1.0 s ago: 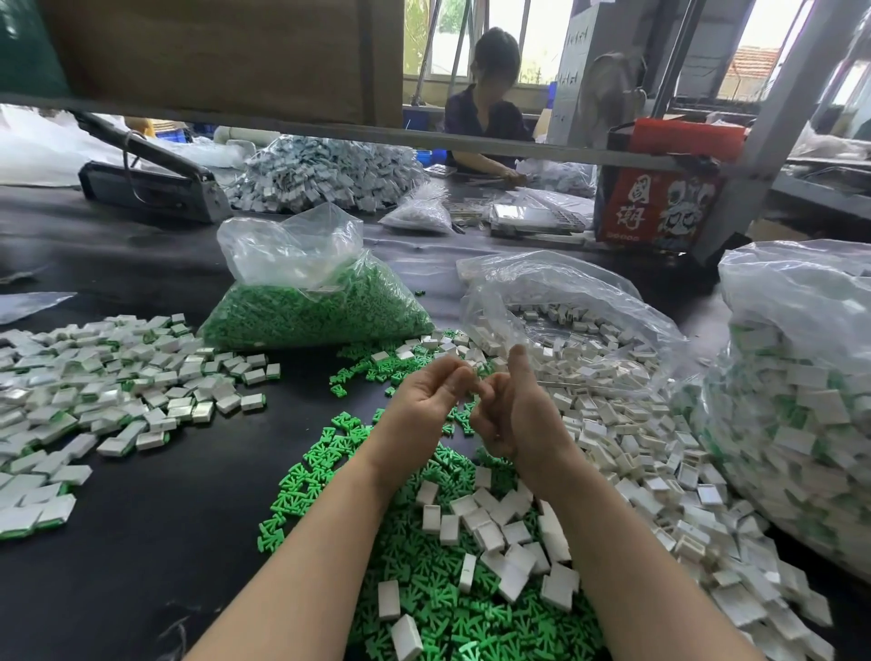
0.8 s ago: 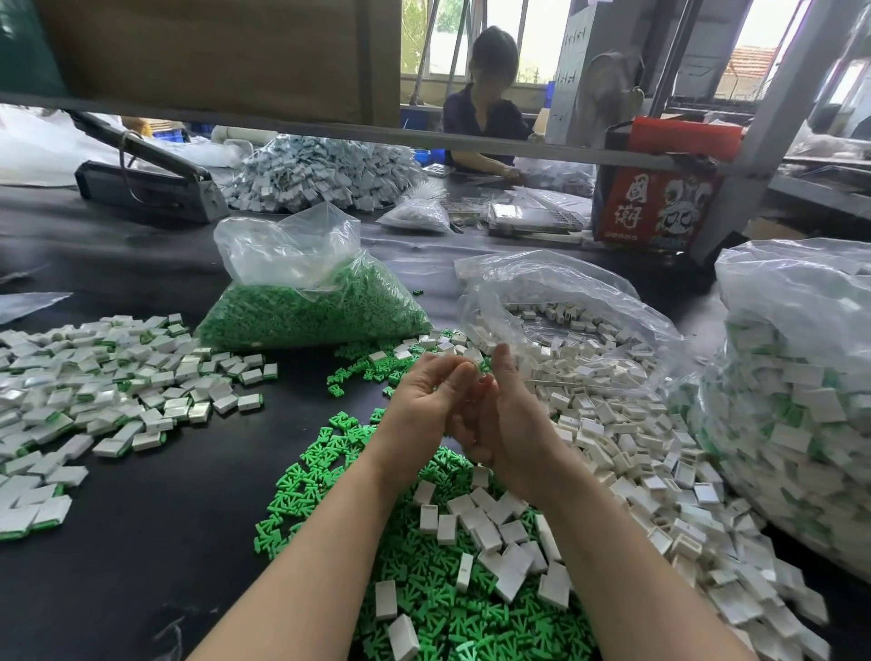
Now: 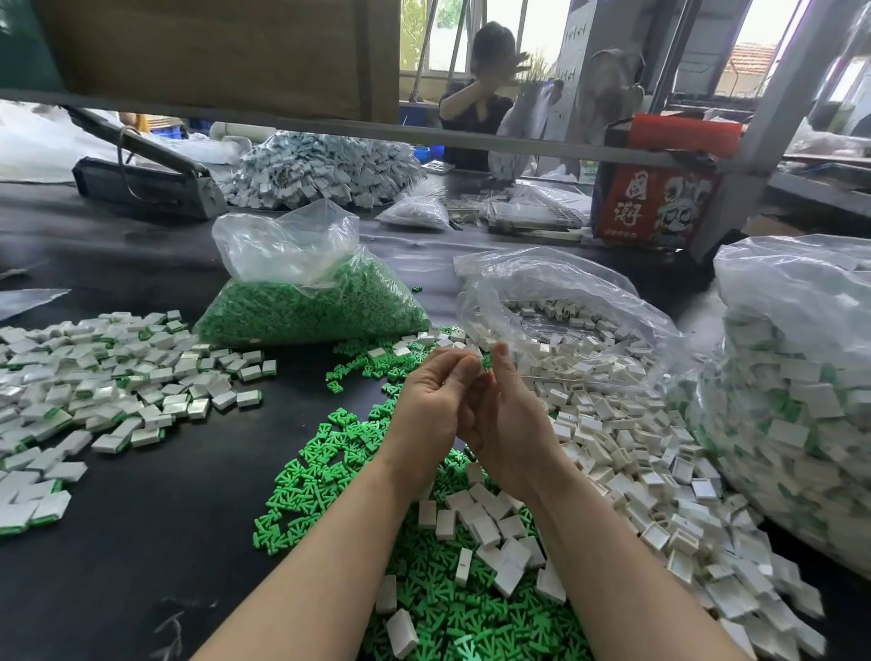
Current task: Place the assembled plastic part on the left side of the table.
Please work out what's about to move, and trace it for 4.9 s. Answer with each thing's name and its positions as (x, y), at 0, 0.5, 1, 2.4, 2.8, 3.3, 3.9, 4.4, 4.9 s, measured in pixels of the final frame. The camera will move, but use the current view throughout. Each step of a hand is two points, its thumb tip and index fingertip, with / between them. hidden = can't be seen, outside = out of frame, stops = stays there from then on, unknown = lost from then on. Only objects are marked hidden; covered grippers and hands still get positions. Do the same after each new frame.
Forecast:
left hand: (477, 360)/(490, 373) (473, 361)/(485, 382) (468, 370)/(471, 404) (465, 366)/(482, 394) (468, 367)/(478, 392) (465, 373)/(477, 399) (463, 373)/(470, 408) (467, 376)/(483, 400) (466, 379)/(486, 400)
right hand: (496, 344)/(432, 370) (489, 341)/(449, 408) (477, 356)/(475, 408) (477, 359)/(466, 398) (476, 364)/(460, 400) (469, 369)/(454, 404) (471, 369)/(465, 395) (473, 369)/(463, 402) (469, 376)/(455, 404)

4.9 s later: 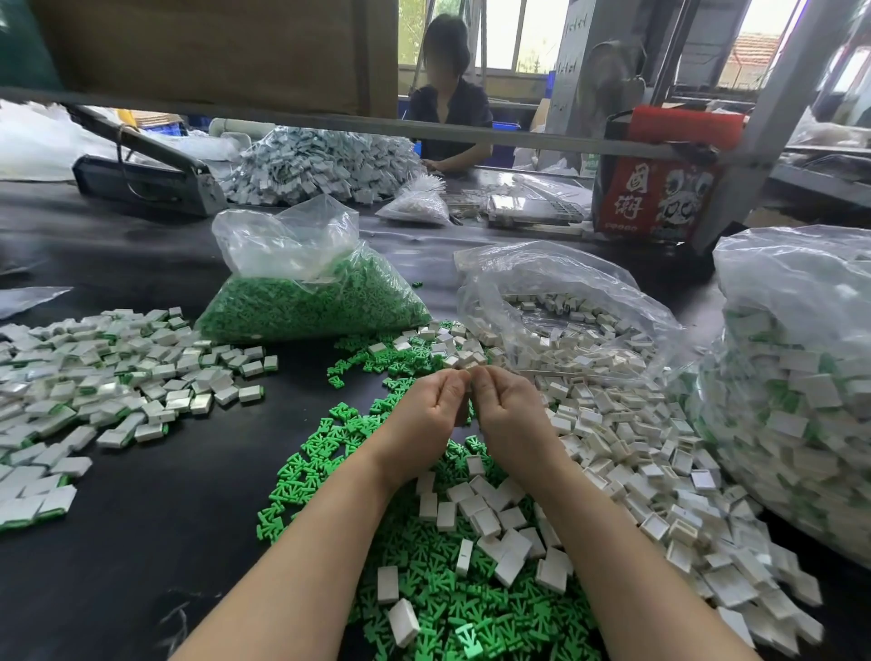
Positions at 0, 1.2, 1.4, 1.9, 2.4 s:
left hand: (467, 373)/(487, 393) (465, 366)/(475, 362) (467, 368)/(475, 371) (477, 375)/(468, 384) (467, 370)/(462, 377)
right hand: (470, 370)/(455, 398) (470, 351)/(440, 372) (468, 354)/(435, 383) (459, 369)/(444, 390) (483, 341)/(445, 386)

